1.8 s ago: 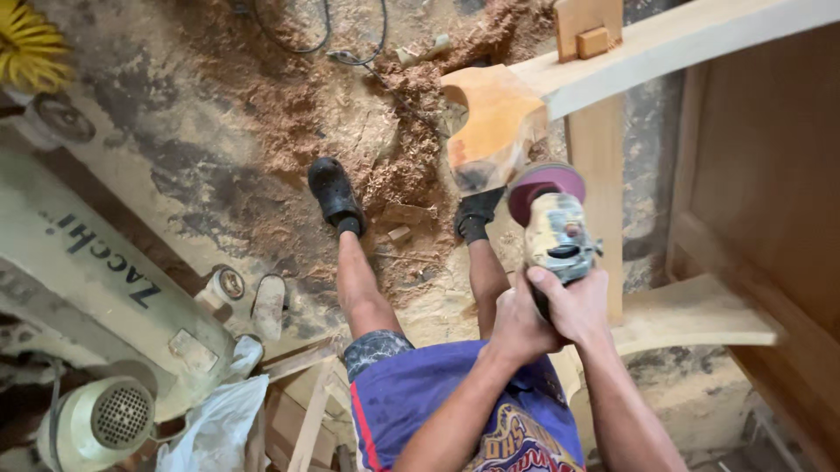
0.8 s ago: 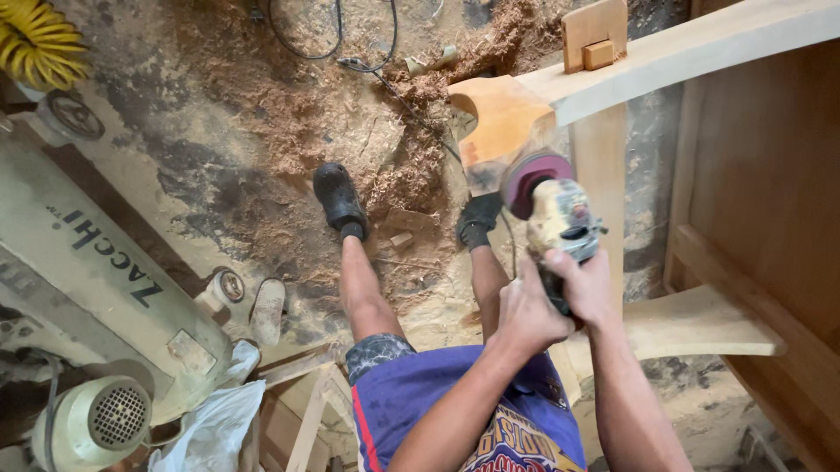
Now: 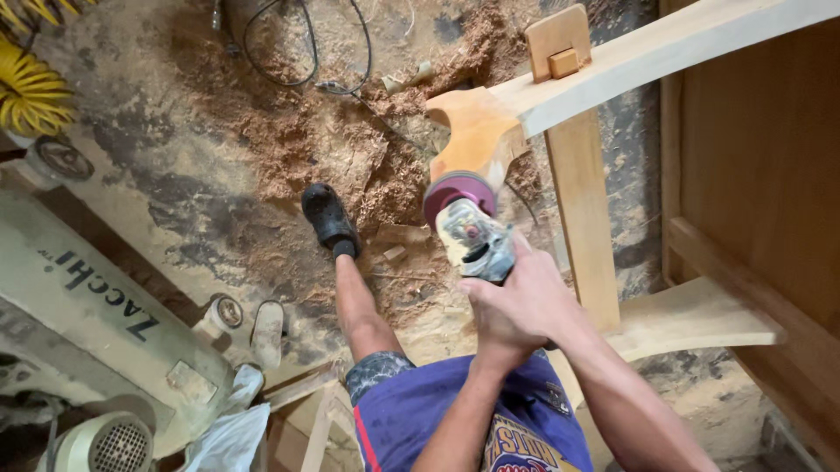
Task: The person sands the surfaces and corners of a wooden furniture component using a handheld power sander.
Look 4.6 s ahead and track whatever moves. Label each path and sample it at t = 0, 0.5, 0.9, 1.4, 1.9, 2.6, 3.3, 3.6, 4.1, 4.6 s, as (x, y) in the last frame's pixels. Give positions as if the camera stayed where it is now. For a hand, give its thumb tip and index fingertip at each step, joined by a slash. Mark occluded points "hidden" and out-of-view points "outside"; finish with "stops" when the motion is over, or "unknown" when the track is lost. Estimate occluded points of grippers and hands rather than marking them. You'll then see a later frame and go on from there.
handheld power sander with purple disc: (474, 240) (539, 227) (574, 225) (467, 243) (537, 218) (554, 229) (547, 231) (559, 227) (521, 234) (536, 220)
left hand: (555, 302)/(536, 271) (592, 311)/(528, 263) (606, 310)/(540, 258) (564, 302)/(539, 267) (601, 298)/(520, 255) (598, 307)/(542, 248) (592, 301)/(536, 253) (593, 298)/(538, 239) (582, 301)/(521, 258) (585, 289)/(516, 242)
right hand: (464, 286)/(497, 236) (539, 250)/(530, 237) (583, 237)/(561, 226) (467, 291)/(507, 255) (542, 240)/(531, 226) (559, 257)/(544, 236) (554, 249)/(536, 234) (572, 233)/(540, 228) (531, 260)/(518, 243) (548, 227)/(526, 214)

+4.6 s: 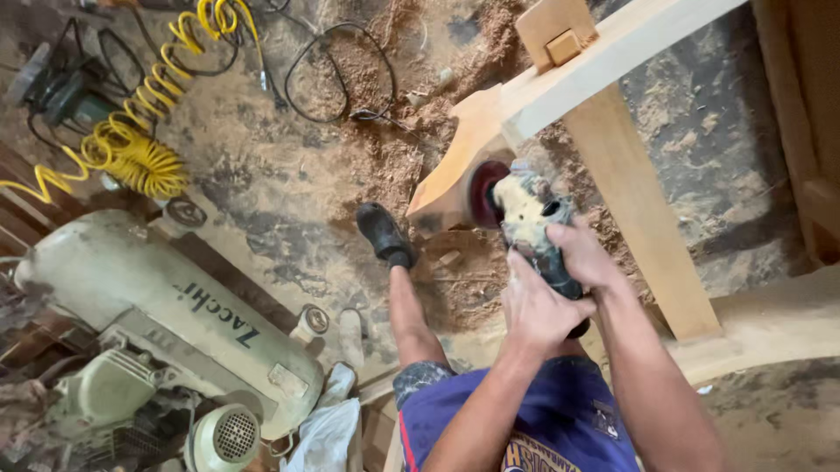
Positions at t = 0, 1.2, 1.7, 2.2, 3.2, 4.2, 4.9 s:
handheld power sander with purple disc: (533, 223) (523, 231) (536, 225) (570, 273) (456, 387) (337, 210) (284, 230)
left hand: (592, 296)/(513, 249) (587, 309)/(516, 269) (591, 297)/(515, 247) (577, 389)/(516, 292) (337, 405)/(442, 337) (231, 156)/(323, 152) (186, 177)/(295, 183)
right hand: (545, 230)/(528, 216) (533, 248)/(518, 231) (552, 220)/(528, 222) (591, 288)/(556, 274) (448, 407)/(450, 364) (325, 203)/(330, 202) (271, 207)/(281, 207)

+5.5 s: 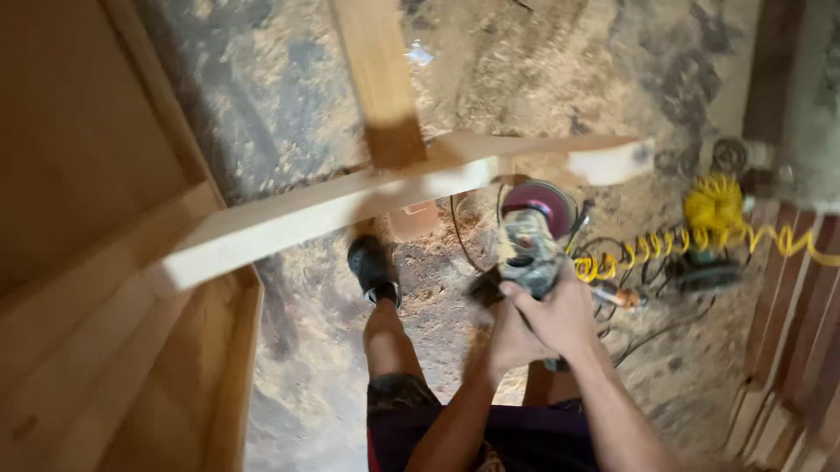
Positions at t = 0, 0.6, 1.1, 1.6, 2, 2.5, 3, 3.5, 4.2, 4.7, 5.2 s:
handheld power sander with purple disc: (530, 250) (521, 213) (579, 221) (579, 246) (540, 213) (612, 247) (544, 206) (667, 228) (570, 202) (675, 222) (546, 213)
left hand: (573, 354)/(564, 296) (557, 292)/(553, 257) (608, 328)/(603, 279) (595, 351)/(595, 296) (572, 314)/(572, 266) (627, 356)/(623, 302) (585, 315)/(575, 262) (674, 348)/(665, 290) (639, 313)/(619, 252) (699, 336)/(679, 264) (611, 311)/(576, 254)
right hand: (508, 287)/(546, 268) (503, 250)/(552, 243) (547, 253)/(601, 247) (546, 277)/(588, 261) (510, 247)/(564, 243) (579, 280)/(628, 271) (522, 242)/(572, 242) (641, 260)/(668, 247) (554, 246)/(600, 249) (660, 243)/(660, 245) (532, 248)/(577, 238)

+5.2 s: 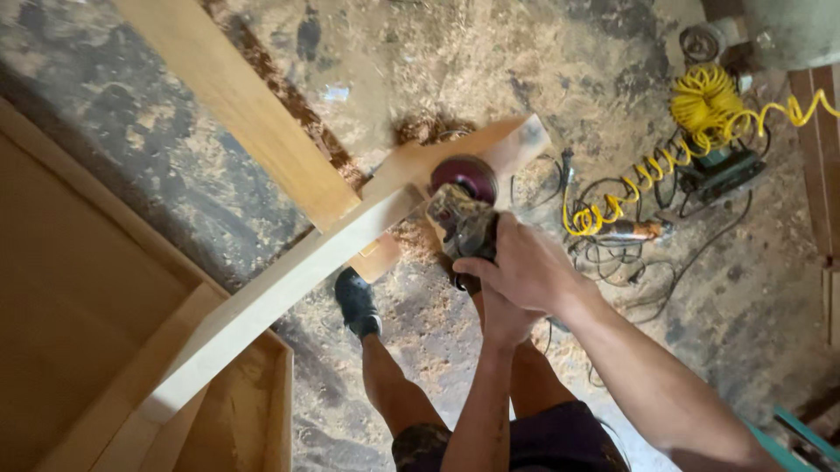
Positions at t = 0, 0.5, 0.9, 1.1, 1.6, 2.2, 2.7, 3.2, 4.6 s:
handheld power sander with purple disc: (466, 220) (598, 182) (666, 176) (611, 179) (579, 177) (695, 225) (722, 190) (727, 94) outside
left hand: (564, 294)/(518, 244) (672, 288)/(628, 201) (685, 256)/(637, 191) (680, 257)/(628, 204) (688, 241)/(608, 196) (535, 163)/(464, 175) (562, 145)/(492, 142) (545, 147)/(469, 150) (531, 124)/(480, 161)
right hand: (452, 267)/(503, 236) (591, 206)/(602, 205) (688, 186)/(662, 166) (623, 209)/(598, 197) (586, 204)/(581, 196) (739, 218)/(701, 209) (783, 185)/(718, 183) (766, 117)/(702, 114) outside

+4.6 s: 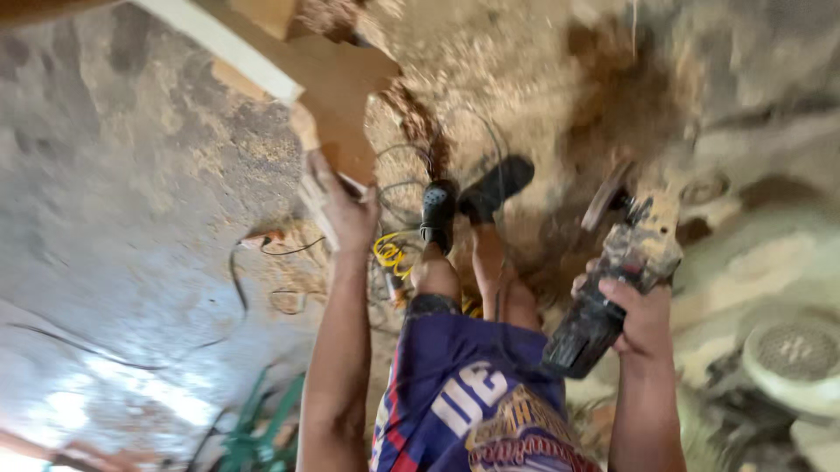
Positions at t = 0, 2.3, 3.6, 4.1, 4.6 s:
handheld power sander with purple disc: (618, 275) (545, 162) outside outside outside
left hand: (371, 185)/(310, 152) (354, 188)/(365, 182) outside outside outside
right hand: (605, 285)/(613, 248) (505, 126)/(507, 104) outside outside outside

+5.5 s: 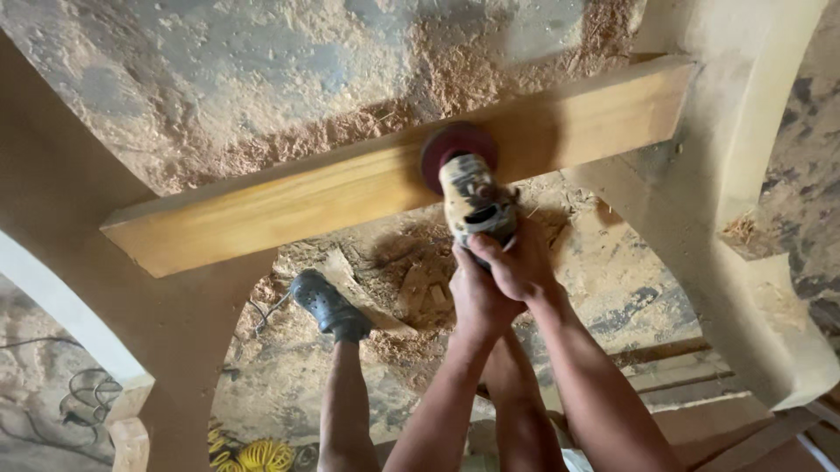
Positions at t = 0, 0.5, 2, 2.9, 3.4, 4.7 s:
handheld power sander with purple disc: (475, 206) (586, 178) (266, 236) (198, 259) (220, 283) (454, 235)
left hand: (522, 268)/(475, 237) (598, 254)/(544, 199) (312, 318)/(279, 273) (275, 326)/(237, 285) (290, 341)/(255, 300) (470, 308)/(427, 260)
right hand: (471, 242)/(471, 212) (587, 209)/(566, 186) (251, 267)/(273, 252) (156, 309)/(192, 279) (189, 328)/(219, 297) (452, 263)/(449, 250)

